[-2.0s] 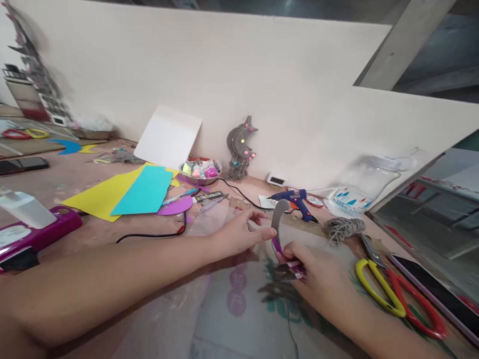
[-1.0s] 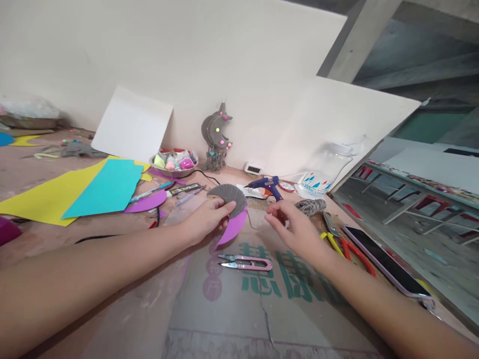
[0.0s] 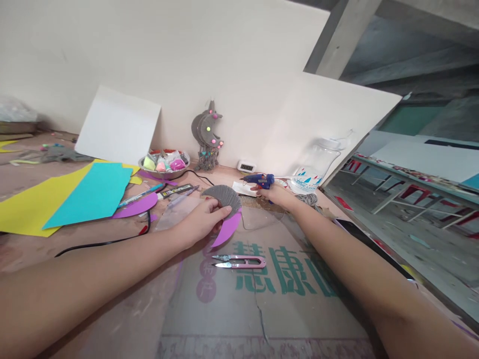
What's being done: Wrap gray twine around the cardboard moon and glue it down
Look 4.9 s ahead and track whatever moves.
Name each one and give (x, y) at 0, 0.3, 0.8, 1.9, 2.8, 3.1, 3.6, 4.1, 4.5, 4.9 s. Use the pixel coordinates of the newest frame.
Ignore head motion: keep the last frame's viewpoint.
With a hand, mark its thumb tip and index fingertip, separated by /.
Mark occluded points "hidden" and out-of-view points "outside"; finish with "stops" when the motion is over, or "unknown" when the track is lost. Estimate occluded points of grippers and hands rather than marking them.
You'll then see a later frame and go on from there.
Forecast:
blue hot glue gun: (262, 181) (265, 175) (283, 215) (278, 222) (280, 221) (280, 220) (280, 219) (280, 215) (278, 188) (256, 180)
right hand: (258, 191)/(257, 192) (260, 185)/(257, 185) (272, 220)/(266, 225) (265, 227)/(265, 232) (265, 227)/(263, 221) (266, 227)/(266, 223) (266, 224)/(267, 219) (268, 220)/(271, 231) (271, 194)/(268, 194) (253, 185)/(257, 188)

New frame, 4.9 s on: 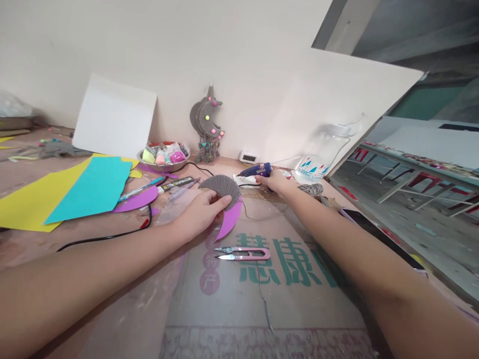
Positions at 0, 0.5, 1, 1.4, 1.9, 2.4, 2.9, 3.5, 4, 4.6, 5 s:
purple crescent moon wrapped in gray twine: (231, 190) (232, 191) (235, 195) (236, 199) (238, 202) (239, 203) (239, 202) (237, 196) (240, 199) (226, 188) (229, 193)
left hand: (231, 197)/(222, 209) (231, 197)/(222, 210) (237, 201)/(224, 215) (238, 206)/(225, 219) (239, 210)/(231, 221) (239, 212)/(230, 222) (241, 209)/(231, 220) (237, 200)/(225, 214) (236, 196)/(231, 219) (225, 188)/(221, 201) (229, 192)/(223, 203)
right hand: (256, 176)/(260, 179) (268, 182)/(270, 174) (246, 217)/(255, 209) (251, 208)/(254, 212) (252, 206)/(256, 211) (254, 207)/(257, 210) (255, 205)/(252, 206) (245, 219)/(243, 219) (264, 211)/(266, 213) (253, 217)/(250, 202) (277, 190)/(275, 189)

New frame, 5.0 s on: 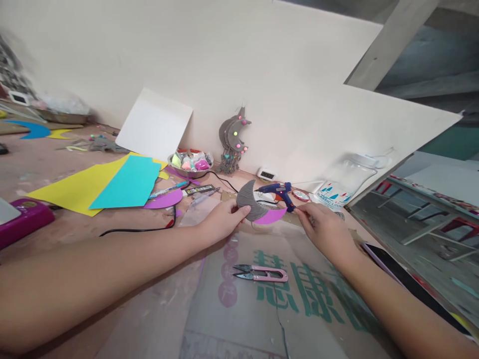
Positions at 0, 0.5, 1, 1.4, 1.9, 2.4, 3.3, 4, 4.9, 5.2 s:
blue hot glue gun: (280, 189) (280, 189) (280, 189) (279, 191) (307, 190) (309, 241) (298, 243) (298, 242) (302, 240) (303, 238)
right hand: (299, 213)/(296, 212) (297, 216)/(292, 200) (289, 213)/(287, 198) (278, 200)/(284, 196) (294, 200)/(288, 199) (291, 245)/(287, 244) (282, 248)/(285, 248) (282, 248)/(284, 248) (285, 243)/(286, 243) (286, 242)/(286, 238)

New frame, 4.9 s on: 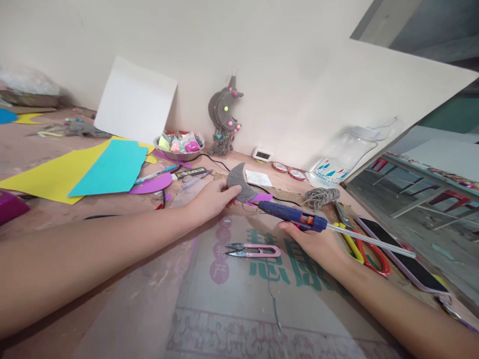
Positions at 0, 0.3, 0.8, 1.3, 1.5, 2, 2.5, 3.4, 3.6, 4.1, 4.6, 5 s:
blue hot glue gun: (296, 215) (297, 214) (299, 212) (300, 210) (301, 209) (301, 208) (302, 207) (335, 185) (307, 159) (275, 168) stops
left hand: (243, 187)/(237, 200) (243, 187)/(236, 200) (242, 188)/(237, 200) (243, 187)/(236, 198) (244, 187)/(236, 199) (245, 188)/(236, 200) (245, 188)/(236, 200) (244, 185)/(237, 197) (245, 188)/(237, 198) (245, 188)/(238, 170) (236, 193)/(242, 185) (244, 201)/(244, 187)
right hand: (279, 220)/(281, 220) (280, 219)/(281, 216) (283, 217)/(282, 214) (285, 214)/(286, 214) (286, 213)/(287, 212) (287, 212)/(288, 211) (290, 213)/(288, 210) (315, 191)/(304, 201) (296, 165)/(291, 171) (271, 175)/(278, 178) (268, 208)/(263, 201) (269, 211)/(267, 218)

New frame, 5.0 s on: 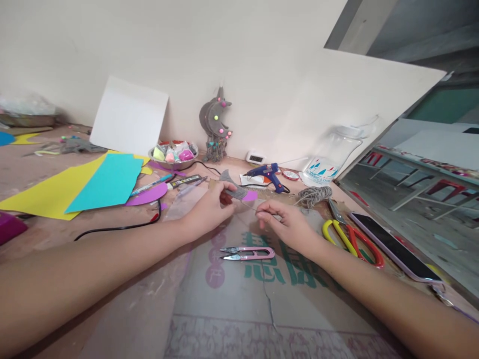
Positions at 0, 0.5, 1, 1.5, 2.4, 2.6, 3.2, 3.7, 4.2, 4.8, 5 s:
purple crescent moon wrapped in gray twine: (237, 191) (242, 199) (242, 196) (238, 195) (240, 202) (241, 204) (241, 200) (254, 200) (254, 217) stops
left hand: (236, 205)/(236, 191) (246, 212)/(239, 201) (245, 210)/(239, 200) (228, 191)/(234, 191) (228, 197)/(237, 197) (230, 198)/(238, 200) (237, 205)/(239, 192) (245, 201)/(247, 191) (250, 213)/(253, 204) (252, 216)/(248, 199) (249, 216)/(248, 197)
right hand: (260, 213)/(259, 220) (269, 202)/(267, 212) (268, 198)/(266, 205) (266, 202)/(264, 206) (265, 204)/(262, 209) (265, 202)/(262, 207) (261, 215)/(259, 209) (283, 195)/(278, 196) (279, 197)/(273, 197) (270, 202)/(265, 202) (273, 199)/(269, 203)

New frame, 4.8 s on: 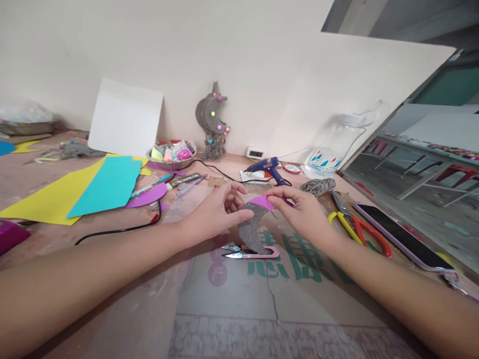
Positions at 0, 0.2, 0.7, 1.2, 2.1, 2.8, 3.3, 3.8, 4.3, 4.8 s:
purple crescent moon wrapped in gray twine: (252, 217) (254, 216) (254, 220) (254, 220) (253, 220) (253, 221) (249, 215) (249, 217) (246, 219) (244, 224)
left hand: (252, 212)/(247, 195) (249, 212)/(248, 193) (246, 216)/(252, 206) (246, 215)/(252, 205) (247, 213)/(253, 206) (247, 215)/(253, 208) (248, 208)/(249, 202) (248, 209)/(246, 205) (248, 203)/(246, 211) (244, 207)/(245, 211)
right hand: (271, 197)/(266, 197) (274, 194)/(270, 198) (270, 199)/(266, 201) (271, 198)/(267, 200) (271, 198)/(267, 200) (271, 198)/(266, 200) (271, 196)/(265, 195) (268, 200)/(263, 198) (266, 204)/(261, 205) (266, 207)/(261, 208)

